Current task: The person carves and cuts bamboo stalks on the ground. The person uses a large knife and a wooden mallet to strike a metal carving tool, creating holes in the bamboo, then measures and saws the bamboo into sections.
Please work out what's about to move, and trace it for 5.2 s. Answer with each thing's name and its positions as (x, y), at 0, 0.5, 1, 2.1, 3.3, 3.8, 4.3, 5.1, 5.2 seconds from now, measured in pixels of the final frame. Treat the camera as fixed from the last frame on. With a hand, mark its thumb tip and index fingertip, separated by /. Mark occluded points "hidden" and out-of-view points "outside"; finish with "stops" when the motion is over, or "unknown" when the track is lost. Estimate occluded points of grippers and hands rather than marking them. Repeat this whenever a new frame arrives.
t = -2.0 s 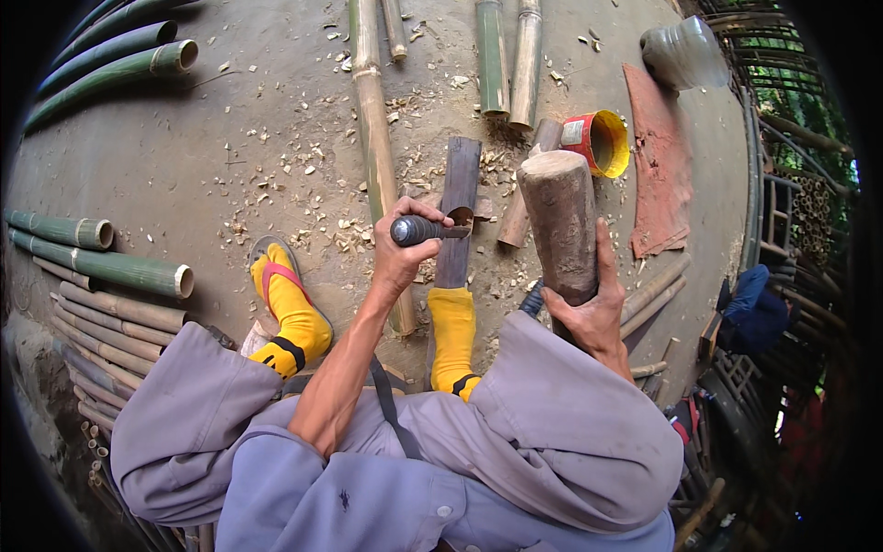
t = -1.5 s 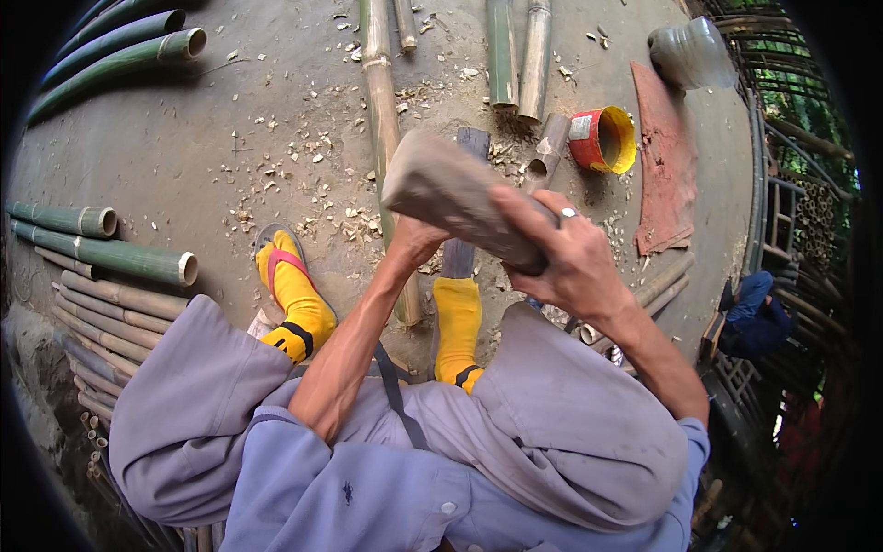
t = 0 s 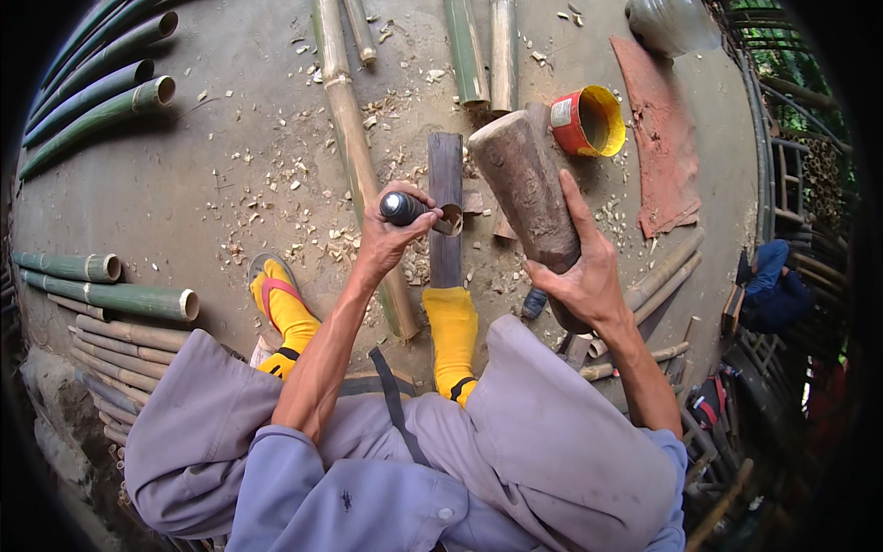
wooden log mallet: (528, 200) (513, 194) (469, 173) (556, 191) (530, 198) (524, 204) (565, 264) (480, 294) (480, 294)
black-handled chisel: (408, 210) (425, 222) (412, 216) (404, 199) (501, 220) (494, 227) (492, 266) (549, 305) (559, 308)
left hand: (435, 215)/(425, 199) (454, 231)/(448, 211) (439, 232)/(432, 210) (425, 194)/(415, 182) (521, 230)/(526, 204) (519, 231)/(520, 210) (495, 289)/(515, 269) (482, 303)/(501, 270) (420, 256)/(399, 217)
right hand: (536, 265)/(564, 170) (528, 270)/(552, 175) (510, 263)/(518, 164) (558, 257)/(597, 162) (551, 268)/(558, 175) (543, 286)/(565, 191) (530, 311)/(591, 266) (550, 290)/(542, 286) (561, 293)/(558, 294)

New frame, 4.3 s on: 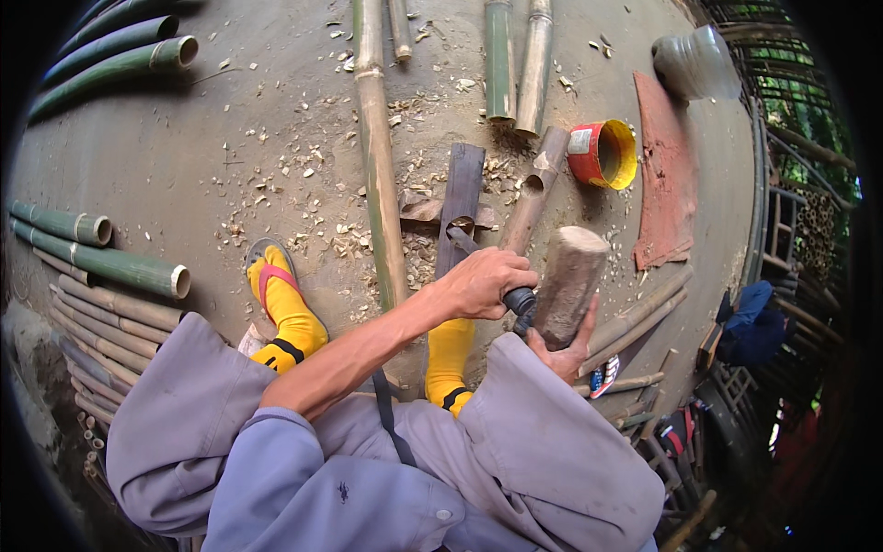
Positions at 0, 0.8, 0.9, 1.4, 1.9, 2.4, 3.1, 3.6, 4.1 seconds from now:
wooden log mallet: (567, 287) (474, 303) stops
black-handled chisel: (502, 283) (541, 322) (548, 325) (550, 315) (558, 312) stops
long dark bamboo pole with hole: (457, 235) (457, 235) (457, 235) (457, 235) (457, 235) (457, 235) (474, 278) (603, 386) (697, 191)
long green and tan bamboo pole: (375, 138) (375, 138) (375, 138) (345, 100) (330, 50) (330, 50) (330, 50) (317, 56) (341, 21)
left hand: (499, 303)/(521, 287) (482, 315)/(508, 286) (426, 261)/(412, 221) (331, 191)/(300, 168) (382, 161)/(393, 139) (462, 159)/(482, 150) (307, 200)/(335, 178) (314, 197)/(286, 165) (616, 223)/(683, 115)
right hand: (528, 328)/(592, 292) (544, 308)/(536, 303) (551, 312)/(549, 312) (558, 301)/(563, 303) (499, 353)/(513, 344) (461, 379)/(480, 366) (467, 387)/(497, 361) (596, 447)/(636, 400) (802, 265)/(795, 189)

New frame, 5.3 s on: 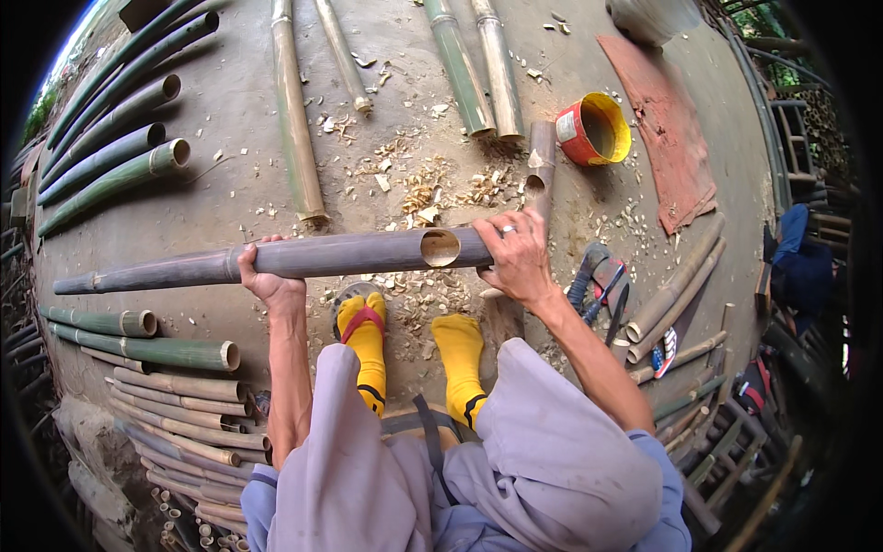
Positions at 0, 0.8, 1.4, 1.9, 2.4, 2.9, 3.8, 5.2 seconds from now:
long dark bamboo pole with hole: (310, 258) (343, 253) (352, 244) (367, 253) (369, 237) (366, 258) (349, 265) (367, 239)
small wooden support block: hidden hidden (440, 251) (438, 233) (439, 220) stops
orange and black tape measure: (262, 403) (262, 403) (262, 403) (262, 403) (262, 403) (262, 403) (262, 403) (405, 302)
left hand: (248, 248)/(257, 241) (269, 247)/(283, 241) (324, 240)/(324, 238) (335, 250)/(332, 246) (289, 236)/(291, 222) (319, 256)/(316, 252) (359, 255)/(355, 253) (392, 320)/(390, 283)
right hand: (488, 262)/(485, 218) (518, 244)/(528, 213) (432, 279)/(459, 264) (429, 275)/(456, 271) (533, 273)/(541, 223) (517, 269)/(524, 233) (460, 304)/(478, 275) (419, 308)/(414, 281)

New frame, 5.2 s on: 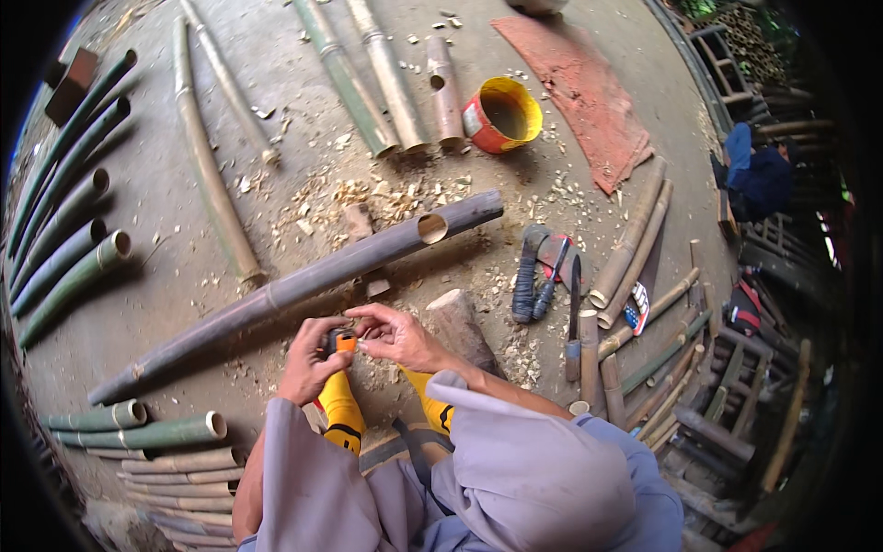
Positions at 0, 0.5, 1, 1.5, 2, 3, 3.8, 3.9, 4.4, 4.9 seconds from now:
long dark bamboo pole with hole: (315, 279) (315, 279) (315, 279) (315, 279) (315, 279) (315, 279) (315, 279) (315, 279) (311, 278) (346, 257)
small wooden support block: (366, 248) (366, 248) (366, 248) (366, 248) (366, 248) (366, 248) (366, 248) (366, 248) (363, 248) (330, 237)
orange and black tape measure: (344, 341) (312, 317) (291, 292) (293, 296) (294, 296) (294, 295) (256, 382) stops
broad knife with wrapped handle: (527, 270) (527, 270) (526, 273) (513, 256) (390, 245) (480, 168) (524, 270) (524, 260) (524, 269) (524, 269)
left hand: (344, 359)/(334, 324) (313, 322)/(297, 310) (302, 294)/(277, 281) (308, 291)/(282, 282) (312, 291)/(285, 284) (310, 293)/(288, 288) (263, 378)/(250, 372) (259, 366)/(241, 348) (278, 312)/(269, 283) (280, 303)/(273, 276)
right hand: (366, 341)/(355, 317) (498, 221)/(499, 220) (524, 253)/(543, 241) (518, 251)/(519, 241) (399, 255)/(413, 244) (480, 167)/(486, 165) (516, 260)/(542, 241) (509, 260)/(531, 242) (361, 298)/(381, 277) (417, 308)/(424, 283)

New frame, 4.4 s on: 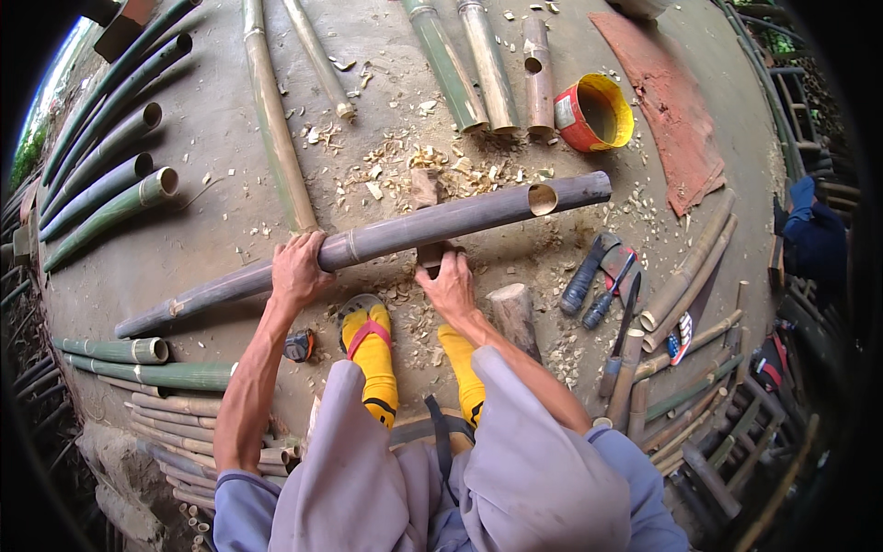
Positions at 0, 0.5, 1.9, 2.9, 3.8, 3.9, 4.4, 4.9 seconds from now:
long dark bamboo pole with hole: (370, 243) (400, 227) (404, 200) (360, 230) stops
small wooden support block: (430, 221) (398, 199) stops
hand saw with white patterned handle: (679, 338) (679, 338) (677, 343) (539, 361) (512, 389) (523, 423) (523, 429) (521, 419)
left hand: (329, 273)/(323, 241) (331, 264)/(329, 235) (413, 240)/(416, 184) (446, 210)/(428, 199) (447, 216)/(430, 198) (446, 216)/(429, 198) (450, 216)/(431, 198) (432, 232)/(424, 207)
right hand: (419, 272)/(443, 253) (479, 294)/(490, 270) (665, 363)/(680, 347) (531, 382)/(553, 347) (500, 398)/(514, 371) (507, 420)/(521, 394) (509, 428)/(521, 400) (507, 413)/(517, 390)

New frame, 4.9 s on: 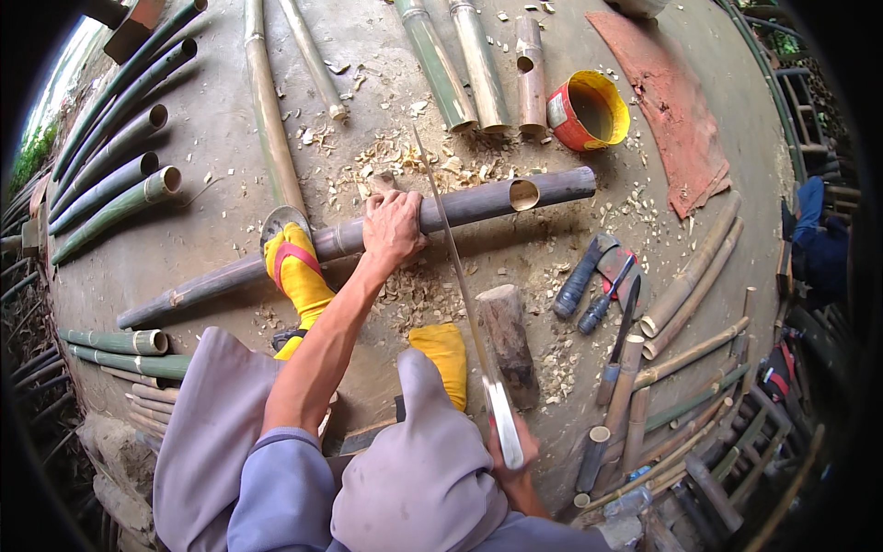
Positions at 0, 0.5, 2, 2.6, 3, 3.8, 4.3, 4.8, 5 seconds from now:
hand saw with white patterned handle: (502, 421) (499, 388) (465, 277) (464, 297) (458, 283) (492, 410) (497, 409) (502, 419) (457, 288)
right hand: (493, 415)/(503, 393) (489, 386)/(497, 366) (461, 311)/(468, 294) (462, 338)/(474, 310) (457, 318)/(469, 292) (483, 406)/(495, 382) (487, 403)/(497, 382) (491, 414)/(504, 390) (456, 321)/(470, 292)

